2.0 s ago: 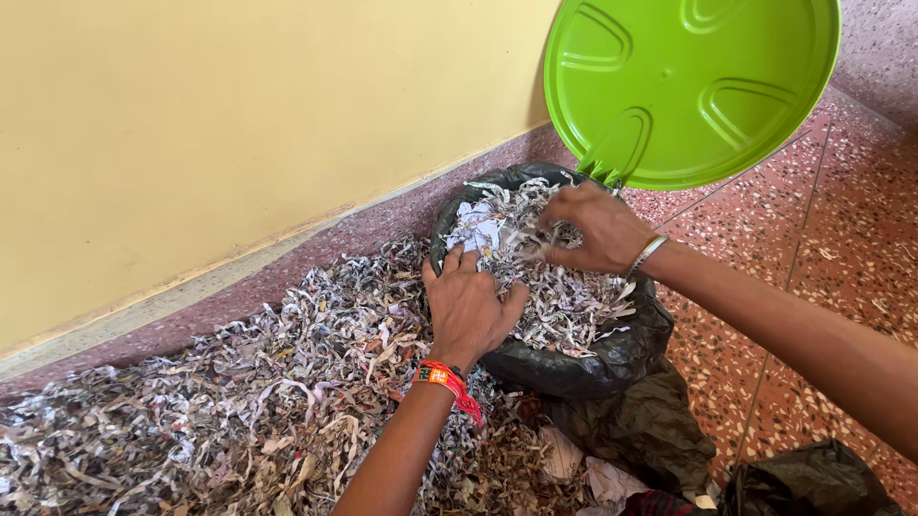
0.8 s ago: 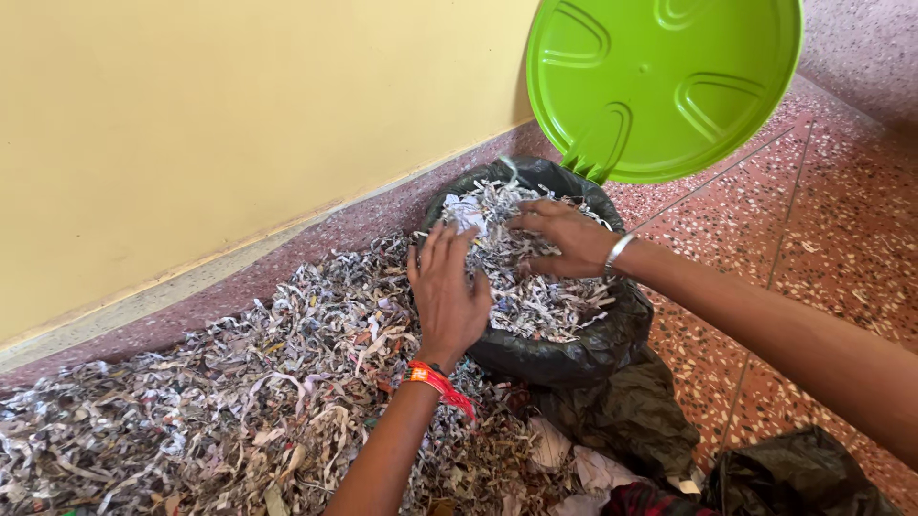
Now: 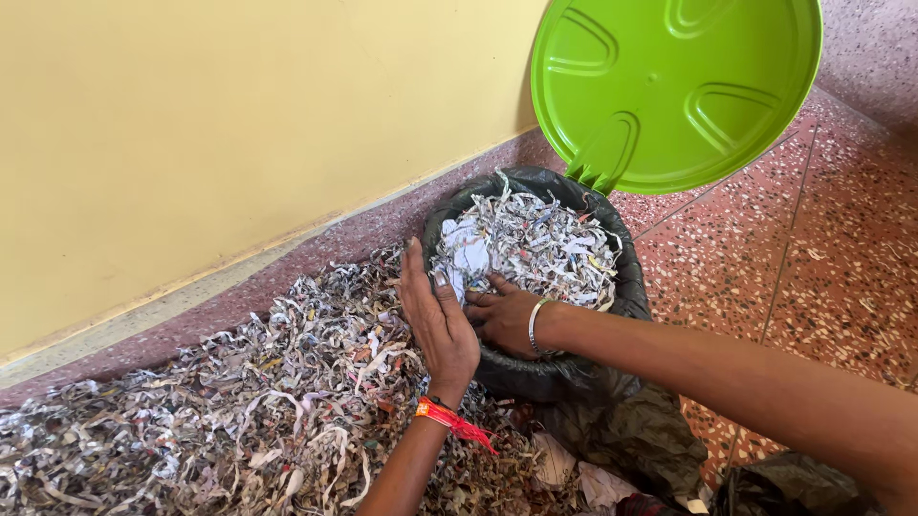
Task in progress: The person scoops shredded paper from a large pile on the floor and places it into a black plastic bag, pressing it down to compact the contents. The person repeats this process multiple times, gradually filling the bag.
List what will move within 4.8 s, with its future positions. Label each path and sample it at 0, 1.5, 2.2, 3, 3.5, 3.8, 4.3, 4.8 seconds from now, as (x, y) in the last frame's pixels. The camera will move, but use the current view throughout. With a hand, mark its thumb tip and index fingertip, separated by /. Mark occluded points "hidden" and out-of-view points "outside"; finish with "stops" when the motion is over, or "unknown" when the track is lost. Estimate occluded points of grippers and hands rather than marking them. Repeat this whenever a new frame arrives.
left hand: (440, 280)/(412, 241) (446, 286)/(419, 238) (445, 287)/(419, 240) (442, 290)/(423, 243) (442, 292)/(426, 247) stops
right hand: (507, 344)/(481, 338) (480, 302)/(461, 263) (496, 280)/(478, 224) (487, 242)/(495, 192) (523, 259)/(524, 226) (519, 261)/(508, 220) (497, 287)/(480, 218) (549, 323)/(522, 232)

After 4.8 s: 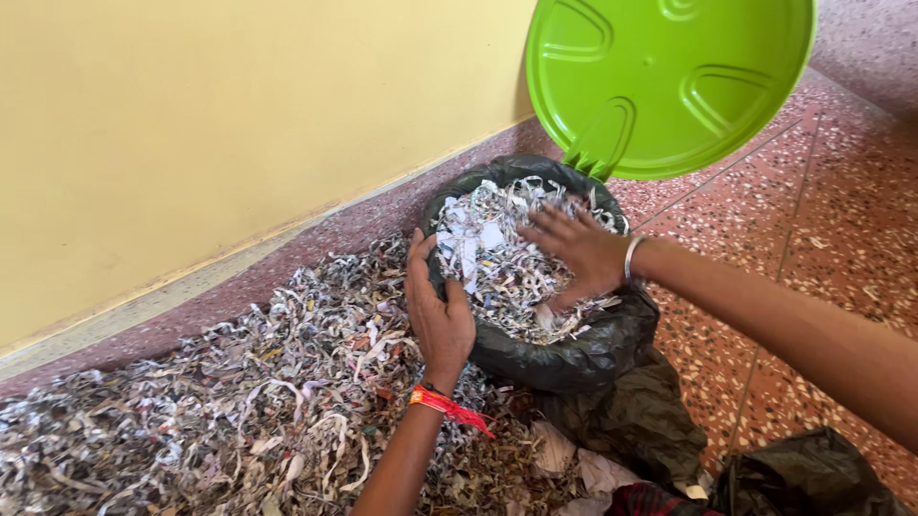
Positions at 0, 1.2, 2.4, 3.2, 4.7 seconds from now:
left hand: (447, 281)/(432, 238) (447, 282)/(436, 239) (454, 288)/(428, 246) (276, 358)/(195, 308) (146, 367)/(122, 338)
right hand: (549, 316)/(522, 227) (574, 295)/(570, 291) (525, 307)/(494, 254) (391, 345)/(335, 282) (203, 309)/(188, 296)

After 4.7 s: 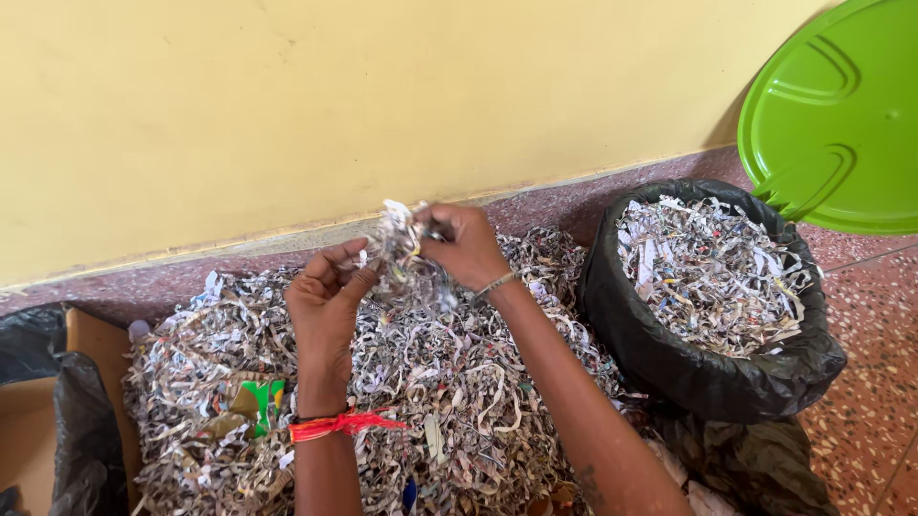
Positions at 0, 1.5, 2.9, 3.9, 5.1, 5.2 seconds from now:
handful of shredded paper: (403, 254) (454, 236) (731, 266) (681, 280) hidden hidden
left hand: (376, 276)/(365, 247) (403, 266)/(394, 254) (710, 283)/(706, 249) (676, 342)/(666, 328) (433, 323)/(401, 268) (436, 337)/(410, 281)
right hand: (417, 244)/(410, 230) (487, 248)/(480, 222) (764, 305)/(765, 265) (673, 321)/(669, 283) (462, 308)/(472, 244) (447, 330)/(463, 265)

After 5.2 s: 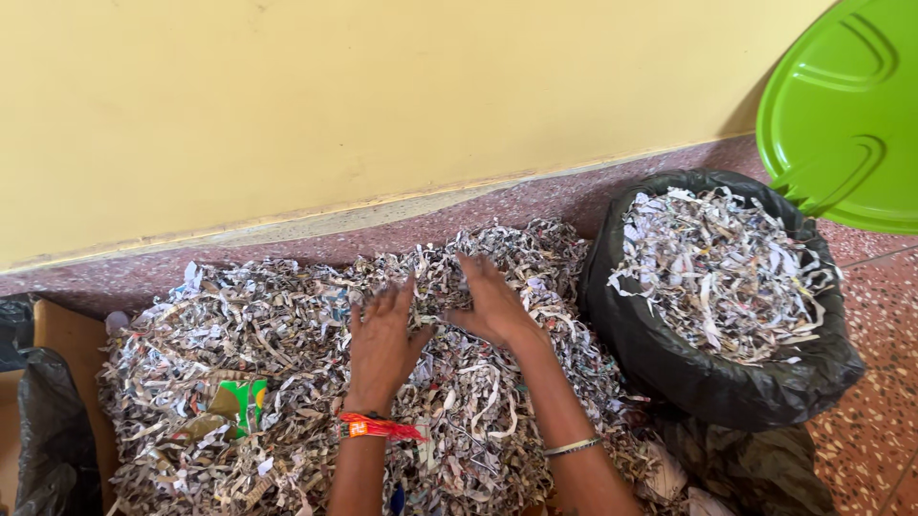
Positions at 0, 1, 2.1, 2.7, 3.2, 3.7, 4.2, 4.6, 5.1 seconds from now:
handful of shredded paper: (435, 291) (434, 283) (449, 256) (476, 247) (461, 251) (491, 241) (560, 217) (726, 177) (828, 258)
left hand: (432, 328)/(406, 269) (402, 289)/(399, 266) (370, 280)/(355, 265) (330, 270)/(314, 250) (366, 267)/(347, 254) (409, 257)/(392, 238) (475, 217)/(464, 198) (650, 180)/(640, 156) (753, 265)/(756, 245)
right hand: (444, 321)/(461, 253) (467, 251)/(463, 229) (519, 242)/(525, 198) (544, 244)/(541, 194) (530, 243)/(536, 202) (555, 238)/(563, 200) (621, 224)/(638, 174) (801, 208)/(844, 150) (913, 280)/outside

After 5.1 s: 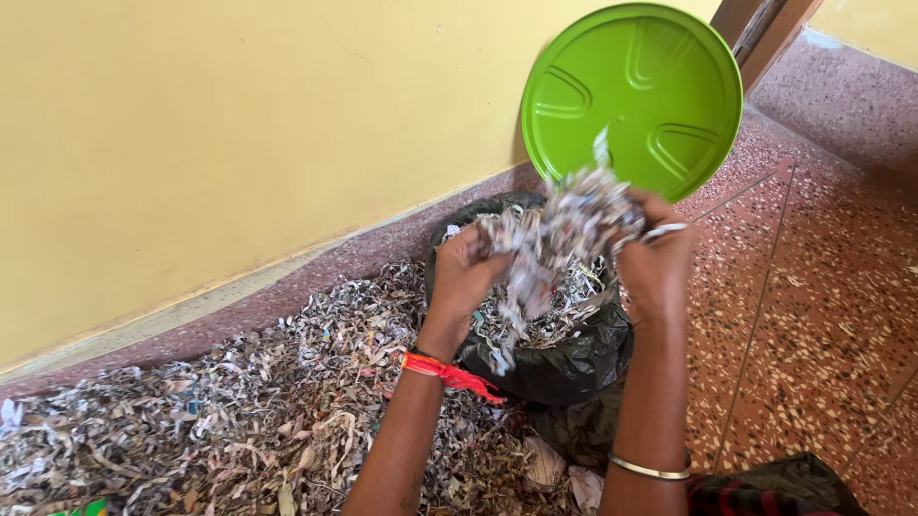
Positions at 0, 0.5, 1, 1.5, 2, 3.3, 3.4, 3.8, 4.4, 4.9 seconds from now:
handful of shredded paper: (559, 236) (507, 271) (511, 275) hidden hidden hidden hidden hidden hidden hidden
left hand: (513, 257)/(512, 241) (498, 320)/(495, 304) (502, 326)/(481, 327) (505, 323)/(491, 325) (539, 308)/(534, 289) (507, 289)/(489, 246) (515, 305)/(491, 246) (503, 361)/(481, 264) (504, 338)/(490, 276) (399, 375)/(388, 308)
right hand: (616, 236)/(619, 195) (511, 340)/(521, 296) (510, 345)/(524, 287) (554, 299)/(546, 273) (561, 308)/(554, 288) (542, 281)/(515, 221) (534, 303)/(497, 224) (568, 346)/(523, 257) (553, 342)/(517, 253) (494, 295)/(464, 263)

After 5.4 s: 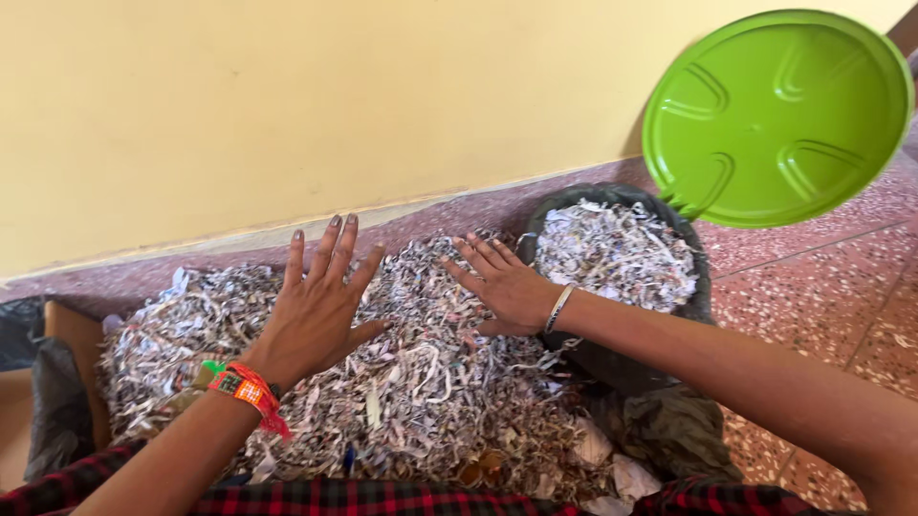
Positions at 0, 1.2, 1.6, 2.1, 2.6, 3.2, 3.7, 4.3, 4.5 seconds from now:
handful of shredded paper: hidden hidden (355, 322) (356, 335) (385, 290) (385, 289) (393, 260) (392, 278) (365, 271)
left hand: (386, 324)/(380, 241) (362, 352)/(357, 278) (343, 360)/(339, 303) (328, 358)/(341, 342) (353, 278)/(348, 263) stops
right hand: (474, 334)/(443, 258) (400, 327)/(394, 271) (364, 331)/(360, 276) (375, 342)/(366, 327) (434, 274)/(425, 258) (431, 316)/(416, 312) (414, 224)/(415, 218) (427, 268)/(442, 273) (511, 361)/(512, 361)

